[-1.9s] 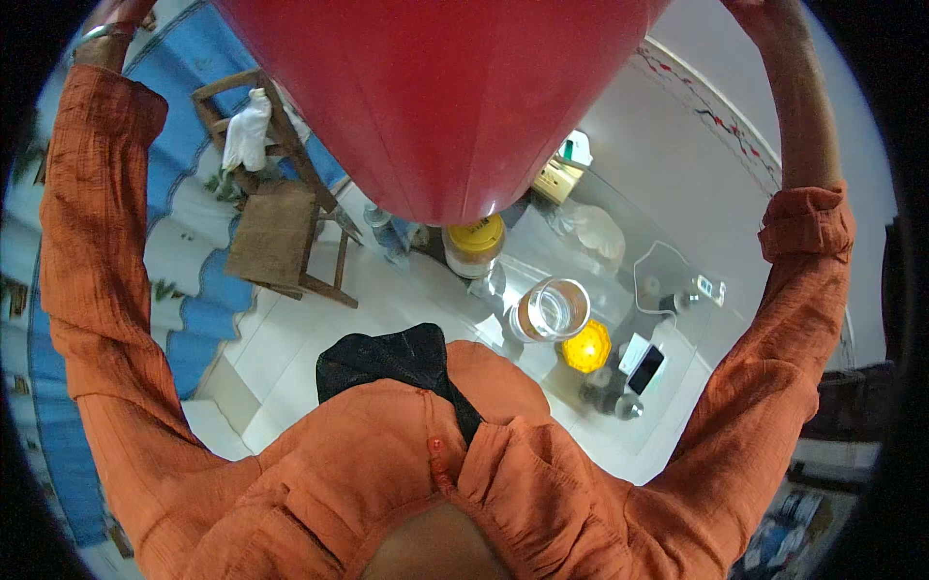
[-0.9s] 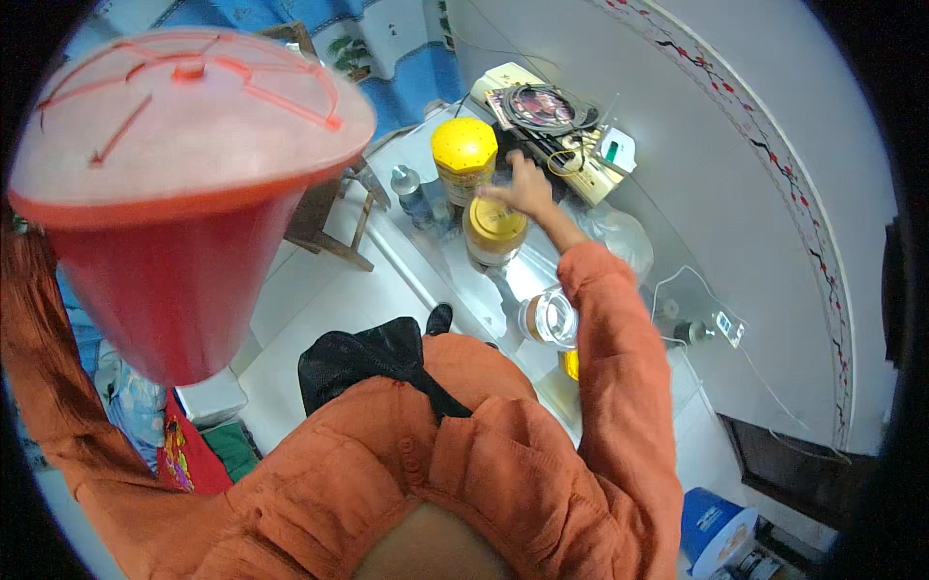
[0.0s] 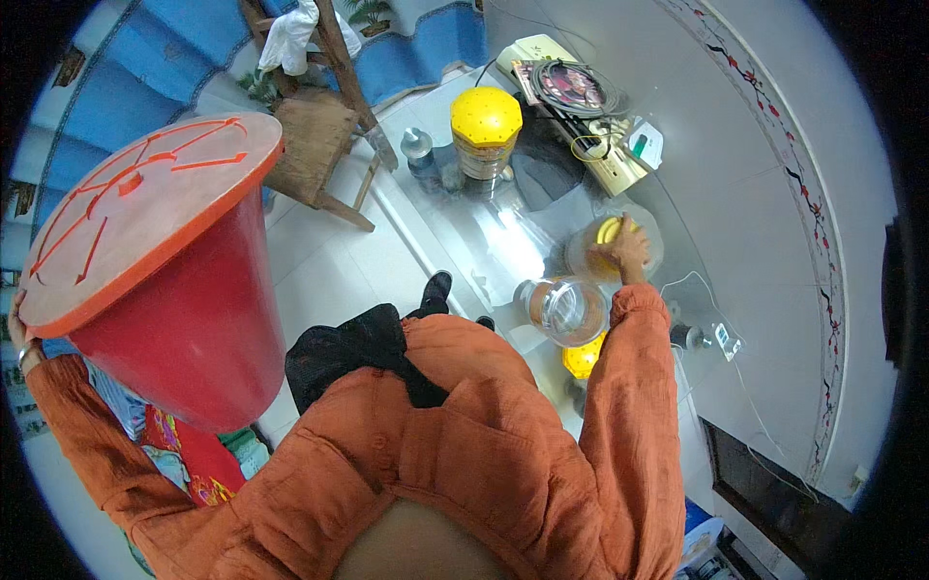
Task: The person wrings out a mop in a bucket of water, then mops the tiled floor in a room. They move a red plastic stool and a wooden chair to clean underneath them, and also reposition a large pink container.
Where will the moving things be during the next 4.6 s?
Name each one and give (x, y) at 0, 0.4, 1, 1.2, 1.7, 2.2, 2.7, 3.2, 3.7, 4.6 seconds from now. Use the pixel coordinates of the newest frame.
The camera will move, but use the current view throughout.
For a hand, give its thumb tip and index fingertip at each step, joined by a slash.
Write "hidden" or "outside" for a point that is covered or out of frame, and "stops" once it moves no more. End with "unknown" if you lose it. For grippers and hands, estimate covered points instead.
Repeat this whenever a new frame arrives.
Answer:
large red bucket with pink lid: (163, 261) (170, 237) (177, 226) (197, 216) (241, 178) (309, 136) (372, 100) (448, 83) stops
jar with round yellow lid: (604, 246) (622, 266) stops
jar with faceted bright yellow lid: (485, 132) (485, 132) (483, 123) (500, 141) (522, 160) (537, 178) (553, 198) (569, 219) stops
small clear plastic bottle: (420, 154) (420, 154) (420, 154) (420, 154) (448, 171) (481, 191) (515, 215) (517, 243) (517, 243) hidden
right hand: (596, 248)/(625, 212) (559, 208)/(594, 163) (462, 141)/(478, 97) (479, 135)/(520, 108) (514, 166)/(522, 121) (545, 217)/(517, 182) (529, 205)/(522, 172) (613, 165)/(600, 151) (691, 86)/(676, 79) (660, 65)/(647, 61)

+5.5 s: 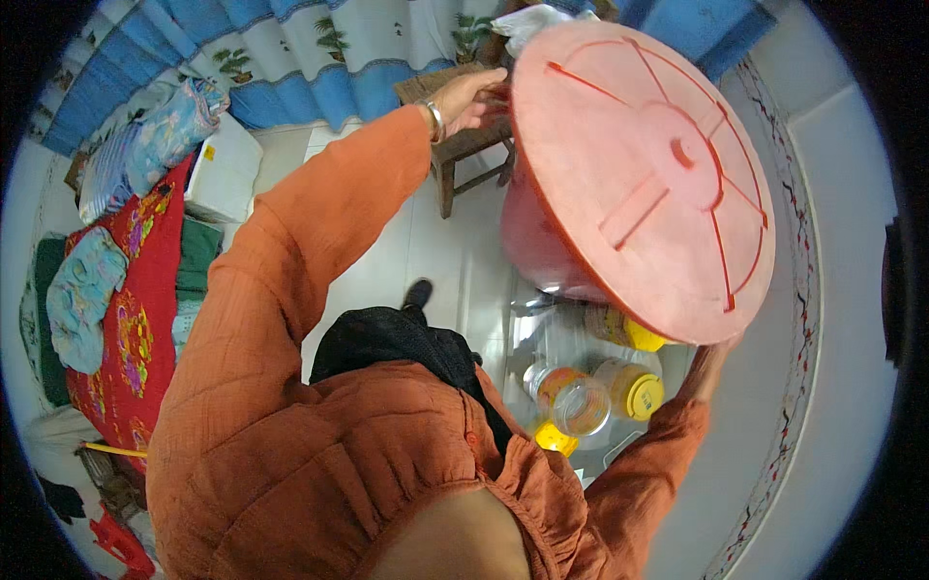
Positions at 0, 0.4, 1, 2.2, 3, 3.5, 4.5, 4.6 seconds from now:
wooden chair: (467, 133) (467, 133) (467, 133) (455, 74) (326, 67) (354, 115) (120, 199) (110, 221)
left hand: (497, 73)/(507, 88) (331, 121)/(344, 124) (261, 202)/(268, 192) (262, 95)/(266, 91) (430, 46)/(393, 8) (332, 77)/(308, 44) (25, 207)/(27, 198) unknown
right hand: (741, 305)/(737, 292) (585, 352)/(582, 358) (598, 146)/(587, 153) (578, 42)/(606, 60) (487, 115)/(492, 117) (466, 126)/(446, 131) (179, 111)/(181, 108) (151, 131)/(152, 124)

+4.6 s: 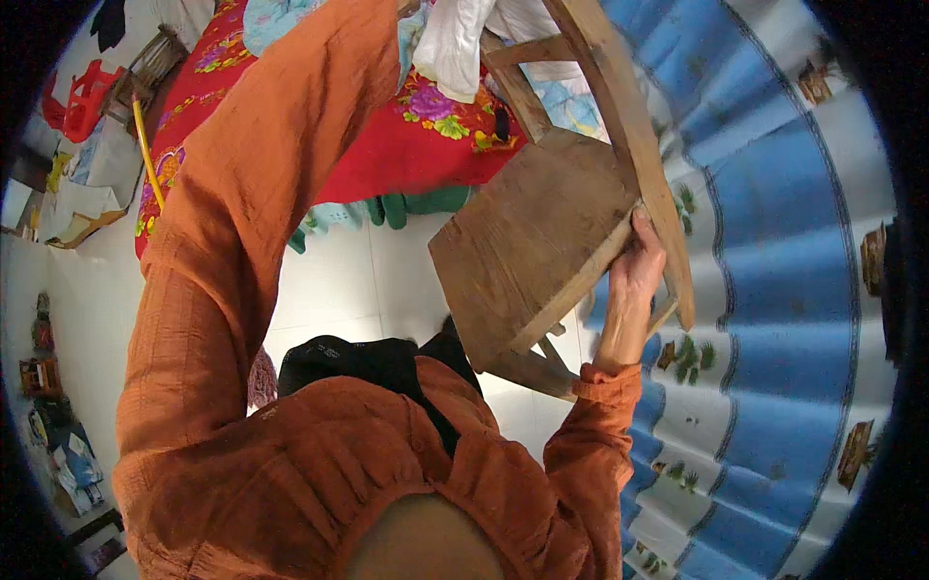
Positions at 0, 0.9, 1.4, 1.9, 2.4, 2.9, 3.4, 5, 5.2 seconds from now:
wooden chair: (555, 225) (474, 93) (467, 109) (467, 110) (467, 110) (468, 102) (460, 95) hidden hidden
left hand: outside (278, 132)/(270, 113) (267, 247)/(263, 241) (267, 280)/(265, 275) (248, 344)/(245, 333) (262, 366)/(260, 358) (276, 354)/(272, 345) (330, 425)/(326, 425) (374, 432)/(370, 434)
right hand: (641, 215)/(643, 201) (489, 49)/(487, 43) (490, 47)/(491, 50) (548, 46)/(544, 49) (489, 111)/(511, 92) (487, 128)/(492, 110) (469, 111)/(476, 98) (331, 215)/(336, 213) (256, 219)/(263, 218)

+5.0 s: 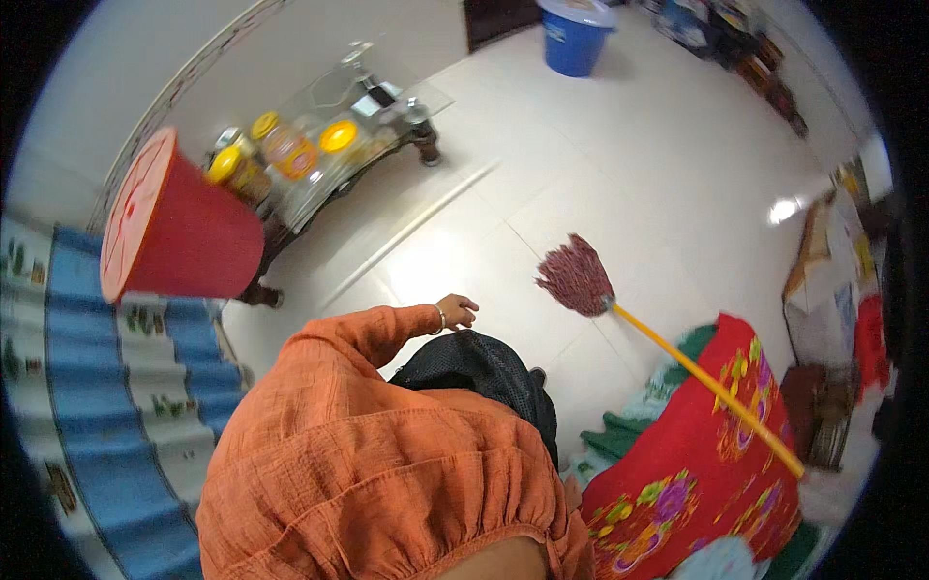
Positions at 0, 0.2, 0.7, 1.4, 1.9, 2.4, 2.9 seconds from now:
left hand: (474, 318)/(477, 310) (430, 331)/(432, 321) (431, 385)/(428, 375) (426, 262)/(424, 257) (451, 231)/(448, 227) (468, 179)/(465, 177) (468, 107)/(465, 106)
right hand: (573, 480)/(570, 480) (636, 437)/(631, 437) (610, 296)/(604, 297) (608, 269)/(607, 272) (621, 196)/(622, 200) (602, 98)/(601, 101) (609, 78)/(608, 83)

